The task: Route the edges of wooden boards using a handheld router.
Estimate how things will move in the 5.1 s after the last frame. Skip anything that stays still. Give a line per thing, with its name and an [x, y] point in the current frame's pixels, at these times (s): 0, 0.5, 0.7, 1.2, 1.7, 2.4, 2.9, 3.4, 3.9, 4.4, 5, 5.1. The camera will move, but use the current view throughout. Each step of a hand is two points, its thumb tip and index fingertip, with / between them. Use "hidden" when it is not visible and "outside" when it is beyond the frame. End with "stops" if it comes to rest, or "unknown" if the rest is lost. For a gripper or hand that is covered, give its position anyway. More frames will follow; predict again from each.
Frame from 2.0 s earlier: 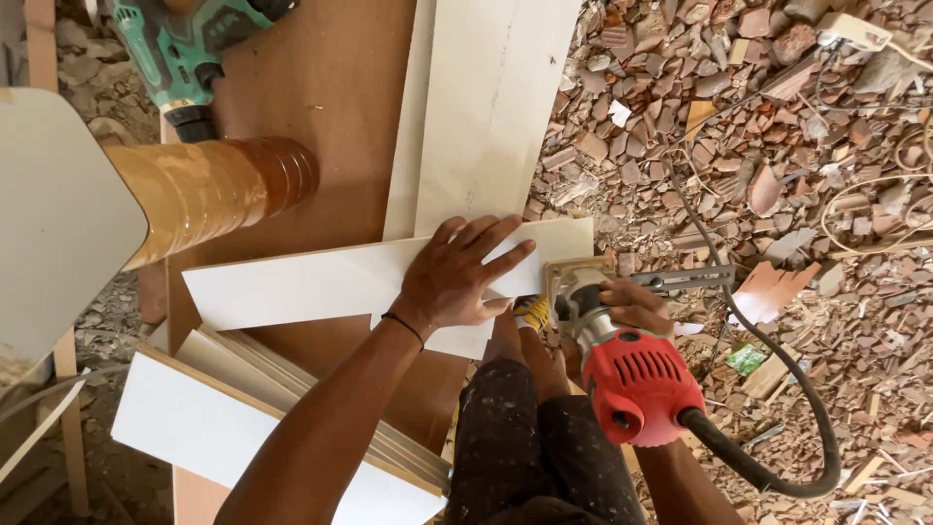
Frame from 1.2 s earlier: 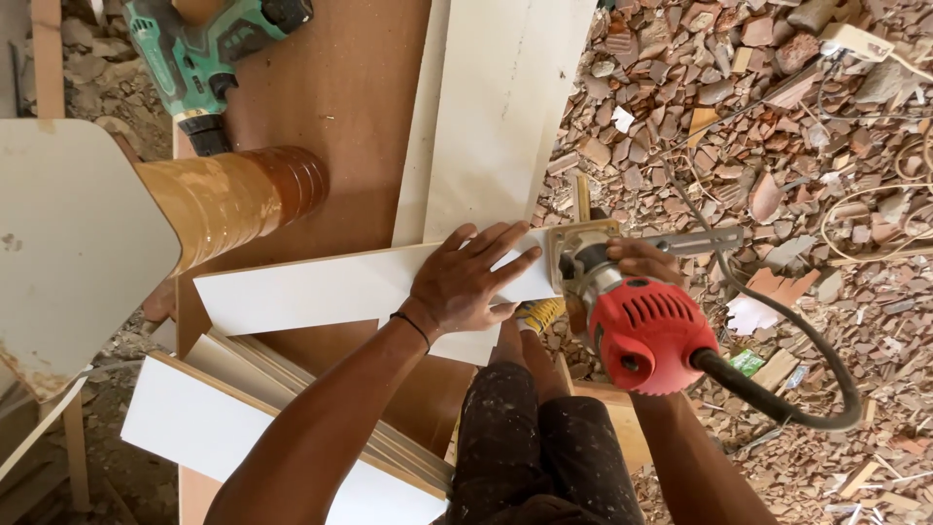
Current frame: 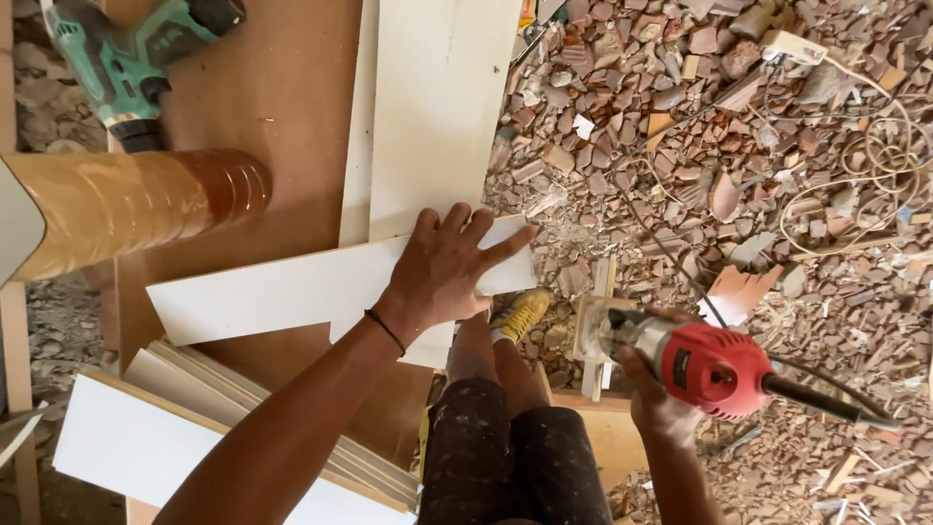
red handheld router: [688, 360] [657, 391] [608, 365] [585, 330] [581, 198] [698, 305] [697, 313] [694, 326] [614, 384] [506, 467] [485, 475] [488, 476]
narrow white board: [343, 283] [347, 275] [338, 274] [351, 279] [349, 278] [384, 245] [322, 144] [312, 149] stops
narrow white board: [432, 139] [432, 139] [432, 139] [432, 139] [432, 139] [432, 139] [432, 139] [438, 150] [464, 181] [456, 212] stops
left hand: [484, 303]/[531, 226] [490, 298]/[478, 207] [495, 294]/[463, 206] [488, 291]/[464, 206] [487, 290]/[465, 205] [399, 278]/[374, 218] [358, 121]/[292, 71] [444, 154]/[385, 101] [491, 210]/[435, 150] [484, 218]/[432, 170] [478, 215]/[432, 169] [477, 214]/[431, 169]
right hand: [625, 351]/[668, 314] [584, 366]/[641, 330] [566, 356]/[621, 320] [524, 318]/[579, 271] [514, 216]/[543, 161] [635, 300]/[668, 282] [632, 315]/[679, 283] [631, 322]/[681, 294] [561, 370]/[598, 339] [477, 448]/[519, 412] [448, 440]/[487, 421] [447, 437]/[487, 420]

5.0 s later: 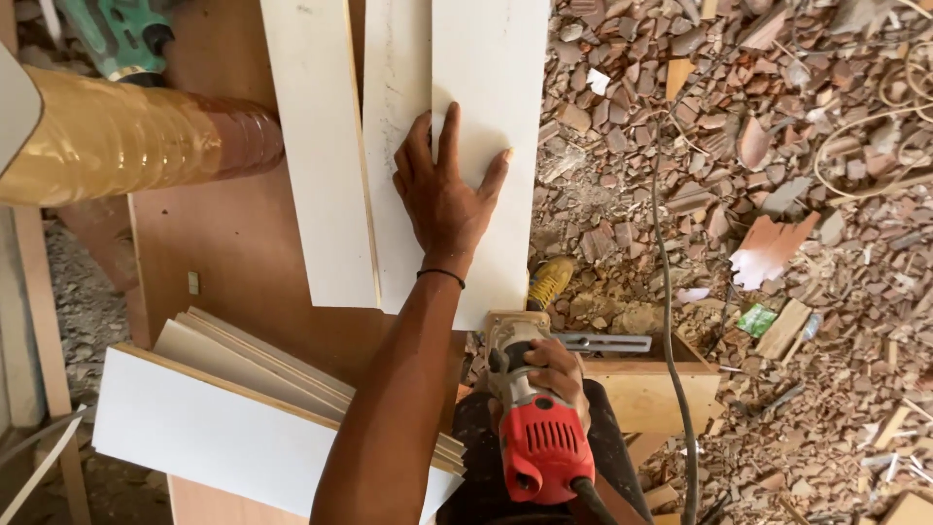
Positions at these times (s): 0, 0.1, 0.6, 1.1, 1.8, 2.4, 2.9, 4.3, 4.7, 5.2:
red handheld router: [538, 427] [541, 428] [541, 415] [554, 359] [566, 215] [590, 54] outside [555, 227] [600, 88] [620, 32]
narrow white board: [484, 143] [483, 148] [476, 145] [487, 118] [493, 30] outside outside [511, 130] [493, 95] [491, 71]
left hand: [508, 157]/[457, 106] [508, 156]/[456, 107] [508, 155]/[455, 108] [495, 149]/[457, 108] [471, 146]/[461, 102] [475, 146]/[464, 104] [474, 146]/[462, 105] [465, 200]/[461, 156] [480, 204]/[467, 154] [484, 206]/[470, 157]
right hand: [494, 395]/[536, 370] [493, 393]/[536, 369] [496, 395]/[536, 362] [503, 344]/[547, 312] [519, 214]/[557, 176] [524, 70]/[558, 25] outside [512, 221]/[528, 182] [531, 92]/[560, 75] [546, 40]/[572, 23]

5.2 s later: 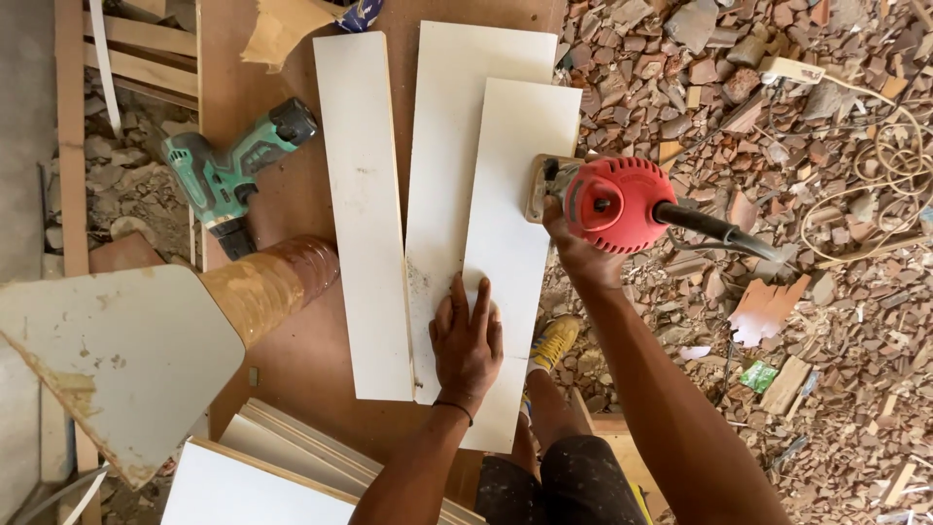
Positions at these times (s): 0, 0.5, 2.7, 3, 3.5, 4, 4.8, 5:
red handheld router: [606, 201] [620, 141] [612, 68] [600, 179] [609, 132] [651, 240] [708, 385] [727, 389]
narrow white board: [507, 264] [506, 266] [500, 269] [501, 265] [504, 265] [500, 259] [492, 271] [498, 288]
left hand: [497, 318]/[485, 279] [497, 318]/[484, 279] [495, 318]/[482, 281] [494, 316]/[483, 278] [495, 318]/[482, 278] [495, 314]/[482, 278] [529, 300]/[460, 267] [521, 325]/[471, 276]
right hand: [547, 202]/[568, 192] [558, 145]/[595, 123] [564, 55]/[615, 31] [545, 181]/[604, 144] [552, 144]/[595, 114] unknown

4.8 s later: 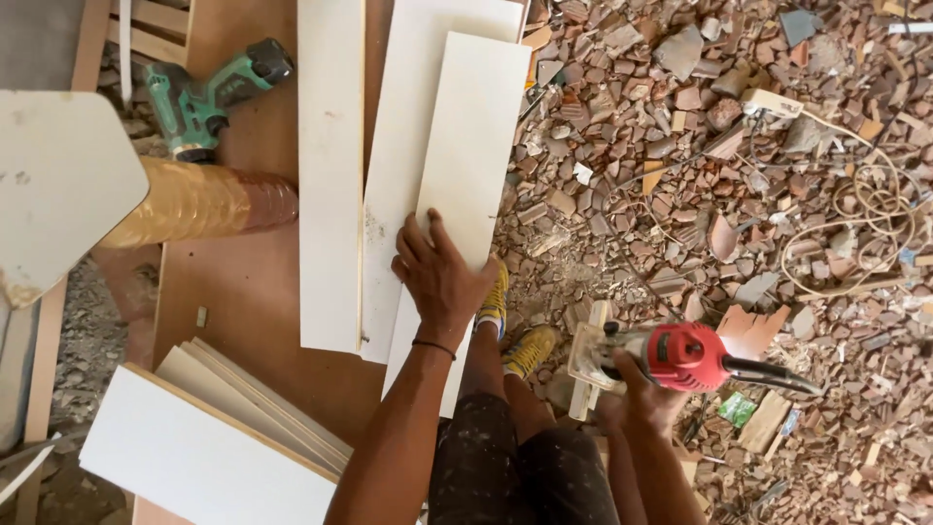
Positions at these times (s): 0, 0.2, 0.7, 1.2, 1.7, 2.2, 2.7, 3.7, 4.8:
red handheld router: [663, 356] [681, 360] [677, 360] [651, 333] [626, 294] [637, 252] [643, 247] [631, 194] [614, 152]
narrow white board: [456, 222] [458, 233] [369, 279] [367, 277] [378, 255] [395, 231] [402, 225] [406, 223] [393, 229]
left hand: [492, 257]/[424, 212] [480, 276]/[432, 215] [372, 322]/[387, 257] [475, 296]/[491, 227] [481, 280]/[503, 206] [499, 254]/[516, 173] [502, 250]/[521, 169] [507, 245]/[522, 167] [507, 242]/[524, 166]
right hand: [619, 354]/[656, 330] [632, 359]/[666, 336] [620, 362]/[655, 322] [592, 330]/[633, 291] [566, 297]/[603, 249] [587, 267]/[622, 211] [590, 253]/[618, 203] [577, 201]/[609, 152] [569, 156]/[600, 108]

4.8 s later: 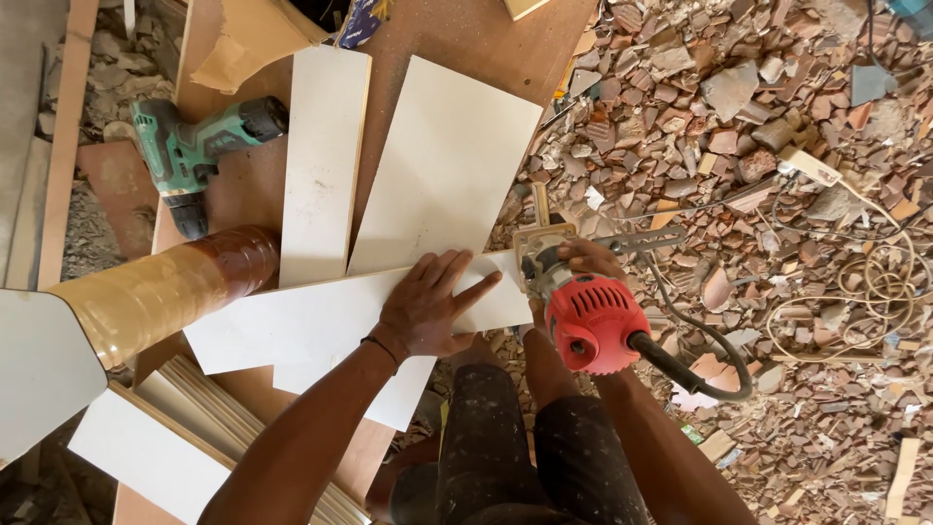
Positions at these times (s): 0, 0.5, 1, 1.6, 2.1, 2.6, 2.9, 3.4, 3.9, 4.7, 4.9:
red handheld router: [580, 308] [580, 296] [578, 281] [671, 237] [804, 285] outside [919, 332] [733, 298] [611, 333] [487, 352] [473, 359]
narrow white board: [360, 314] [359, 312] [354, 312] [360, 313] [463, 340] [711, 255] [538, 106] [514, 60] [539, 51] [522, 105] [525, 104]
left hand: [472, 335]/[499, 272] [469, 334]/[498, 271] [467, 330]/[496, 270] [477, 339]/[497, 269] [567, 391]/[602, 299] [780, 409]/[902, 457] [500, 226]/[573, 288] [505, 243]/[526, 142] [530, 182]/[536, 101] [535, 136]/[511, 69] [537, 134]/[510, 67]
right hand: [539, 293]/[577, 260] [560, 290]/[584, 253] [545, 282]/[571, 236] [601, 244]/[637, 201] [727, 281]/[756, 250] [874, 314]/[921, 292] [847, 323]/[893, 300] [672, 290]/[708, 261] [562, 332]/[565, 311] [444, 332]/[503, 307] [437, 338]/[483, 314]

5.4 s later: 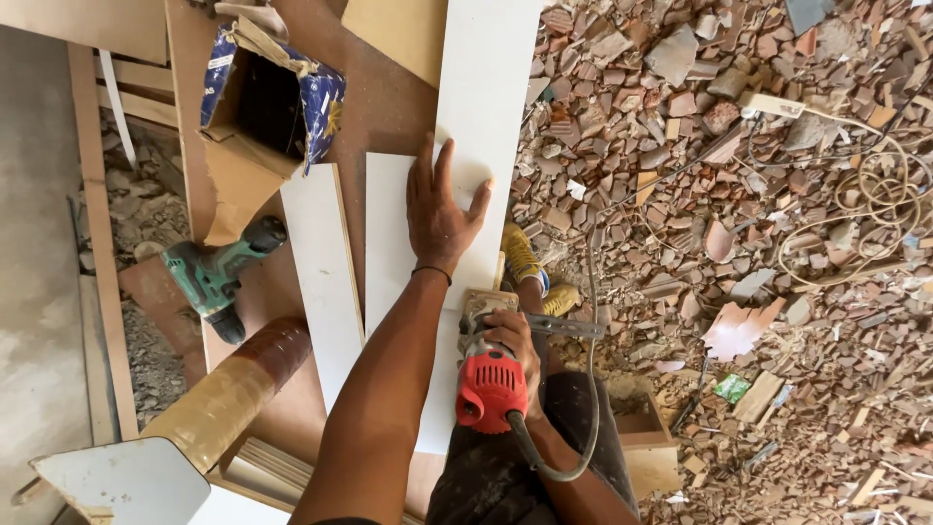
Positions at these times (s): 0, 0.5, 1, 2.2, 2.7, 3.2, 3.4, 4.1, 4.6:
red handheld router: [491, 376] [499, 338] [521, 246] outside [708, 59] outside outside outside outside
narrow white board: [474, 166] [476, 148] [484, 103] [484, 91] [482, 104] [480, 102] [512, 19] outside outside
left hand: [488, 184]/[447, 141] [461, 177]/[449, 141] [458, 169]/[454, 133] [468, 166]/[450, 121] [495, 176]/[448, 126] [517, 172]/[453, 108] [562, 88]/[475, 35] outside outside
right hand: [470, 366]/[488, 338] [479, 323]/[495, 300] [487, 247]/[511, 217] outside [637, 94]/[664, 64] [715, 44]/outside outside outside outside

